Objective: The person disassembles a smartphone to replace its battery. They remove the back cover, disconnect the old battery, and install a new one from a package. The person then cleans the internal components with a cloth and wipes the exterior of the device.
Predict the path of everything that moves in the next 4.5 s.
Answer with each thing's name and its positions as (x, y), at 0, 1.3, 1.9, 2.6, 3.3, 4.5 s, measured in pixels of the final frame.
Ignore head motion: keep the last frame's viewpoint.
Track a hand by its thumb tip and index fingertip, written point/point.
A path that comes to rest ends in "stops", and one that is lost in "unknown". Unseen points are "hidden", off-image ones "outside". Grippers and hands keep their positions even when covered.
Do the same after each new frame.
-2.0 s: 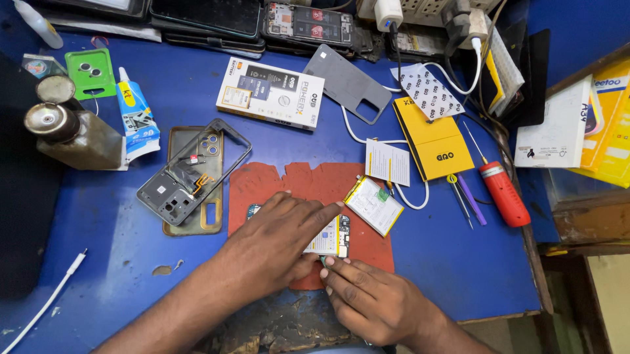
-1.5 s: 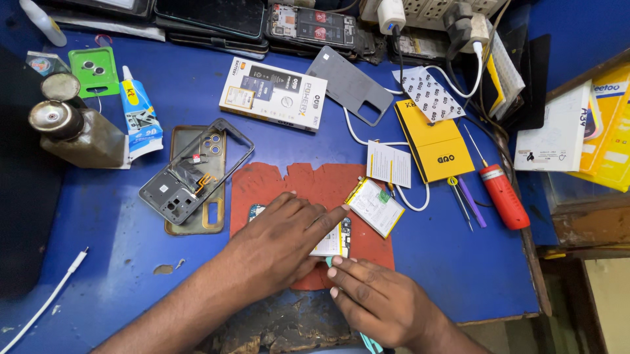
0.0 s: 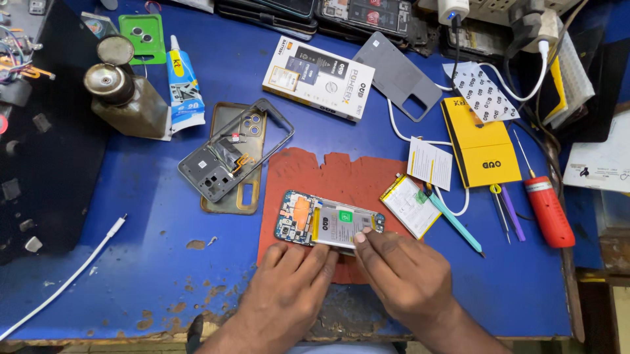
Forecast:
left hand: (320, 284)/(330, 249) (323, 293)/(329, 251) (320, 294)/(329, 250) (318, 289)/(326, 244) (323, 276)/(330, 239) (321, 250)/(338, 181)
right hand: (361, 251)/(362, 235) (361, 255)/(356, 234) (369, 259)/(354, 233) (362, 264)/(353, 239) (347, 257)/(348, 204) (354, 251)/(356, 215)

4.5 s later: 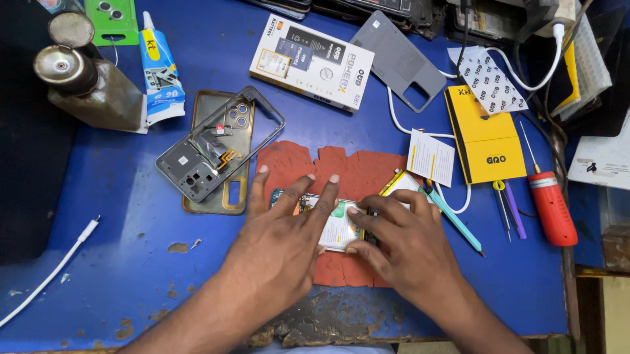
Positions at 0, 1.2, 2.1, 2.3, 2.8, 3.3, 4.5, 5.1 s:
opened smartphone with battery: (333, 223) (332, 222) (338, 224) (339, 225) (320, 250) (315, 257) (323, 256) (323, 257)
left hand: (313, 250)/(332, 178) (319, 241)/(335, 180) (325, 240)/(344, 183) (307, 238)/(340, 188) (279, 244)/(288, 213) (289, 260)/(290, 247) (310, 253)/(308, 243) (287, 263)/(290, 248)
right hand: (349, 251)/(351, 213) (344, 253)/(356, 218) (359, 251)/(362, 214) (359, 254)/(362, 211) (351, 279)/(350, 218) (334, 254)/(335, 237) (350, 218)/(348, 212) (435, 222)/(425, 208)

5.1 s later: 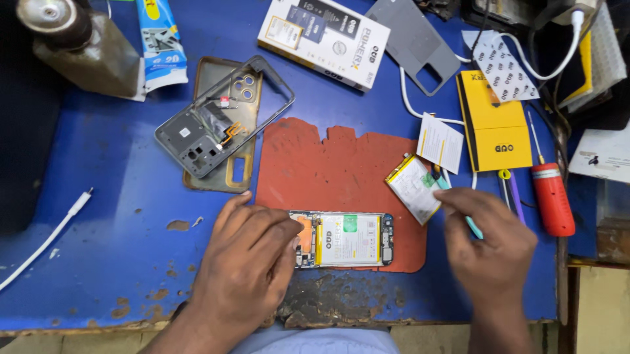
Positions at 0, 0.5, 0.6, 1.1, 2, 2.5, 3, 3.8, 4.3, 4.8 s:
opened smartphone with battery: (330, 240) (312, 239) (310, 239) (314, 239) (325, 240) (314, 240) (313, 240) (324, 241) (316, 241) (315, 241)
left hand: (292, 245)/(296, 229) (289, 258)/(293, 235) (289, 259)/(293, 234) (298, 265)/(304, 233) (321, 273)/(314, 220) (297, 260)/(297, 223) (296, 258)/(297, 221) (304, 275)/(306, 211) stops
right hand: (442, 208)/(433, 194) (331, 232)/(330, 218) (329, 232)/(327, 217) (329, 219)/(331, 210) (332, 221)/(330, 210) (329, 227)/(328, 215) (327, 235)/(323, 217) (354, 244)/(333, 218) (339, 260)/(321, 223) (340, 261)/(319, 223)

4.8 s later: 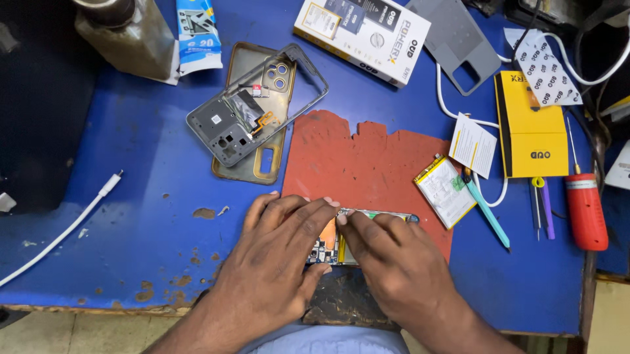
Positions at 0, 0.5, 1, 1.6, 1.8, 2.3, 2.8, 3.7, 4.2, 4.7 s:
opened smartphone with battery: (340, 239) (351, 238) (348, 239) (349, 239) (354, 239) (349, 243) (333, 231) (337, 238) (337, 234) (338, 230)
left hand: (324, 271)/(330, 206) (325, 270)/(331, 204) (323, 272)/(329, 220) (321, 275)/(327, 219) (330, 275)/(331, 217) (334, 261)/(326, 227) (342, 236)/(318, 219) (344, 233)/(330, 226) (338, 229)/(330, 221) (339, 230)/(330, 219)
right hand: (363, 261)/(344, 221) (380, 246)/(375, 213) (358, 267)/(361, 219) (365, 267)/(371, 211) (371, 276)/(380, 222) (385, 255)/(378, 227) (384, 254)/(378, 239) (386, 262)/(388, 258) (388, 259)/(391, 254) (391, 257)/(394, 254)

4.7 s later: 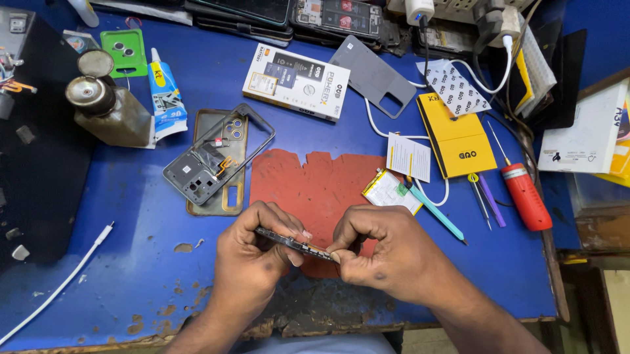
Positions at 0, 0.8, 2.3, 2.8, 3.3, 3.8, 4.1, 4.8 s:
opened smartphone with battery: (297, 245) (299, 244) (298, 244) (299, 243) (299, 244) (298, 243) (310, 235) (320, 220)
left hand: (300, 246)/(288, 236) (295, 244)/(290, 234) (300, 239)/(289, 235) (297, 243)/(290, 234) (296, 243)/(290, 234) (298, 243)/(290, 235) (308, 237)/(294, 229) (306, 197)/(308, 193)

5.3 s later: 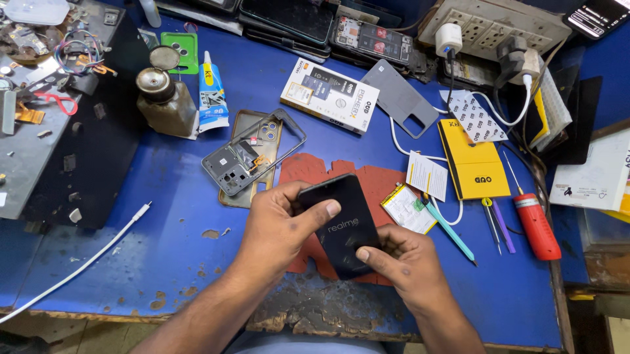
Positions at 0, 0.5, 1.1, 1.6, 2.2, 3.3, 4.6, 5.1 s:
opened smartphone with battery: (343, 227) (375, 247) (341, 242) (345, 233) (342, 238) (328, 238) (334, 235) (334, 235)
brownish solvent bottle with metal cap: (166, 103) (166, 103) (166, 103) (166, 103) (166, 103) (166, 103) (240, 53) (227, 56)
small white cleaning cloth: (195, 132) (195, 132) (195, 132) (195, 132) (195, 132) (195, 132) (182, 129) (266, 227)
left hand: (334, 209)/(335, 203) (318, 249)/(335, 203) (323, 275)/(315, 201) (311, 263)/(311, 202) (304, 271)/(302, 209) (307, 269)/(303, 209) (189, 156)/(176, 136) (252, 222)/(251, 204)
right hand: (362, 253)/(360, 240) (401, 246)/(404, 241) (365, 268)/(365, 248) (366, 264)/(368, 246) (365, 265)/(365, 251) (342, 240)/(341, 227) (245, 65)/(277, 3) (289, 228)/(282, 213)

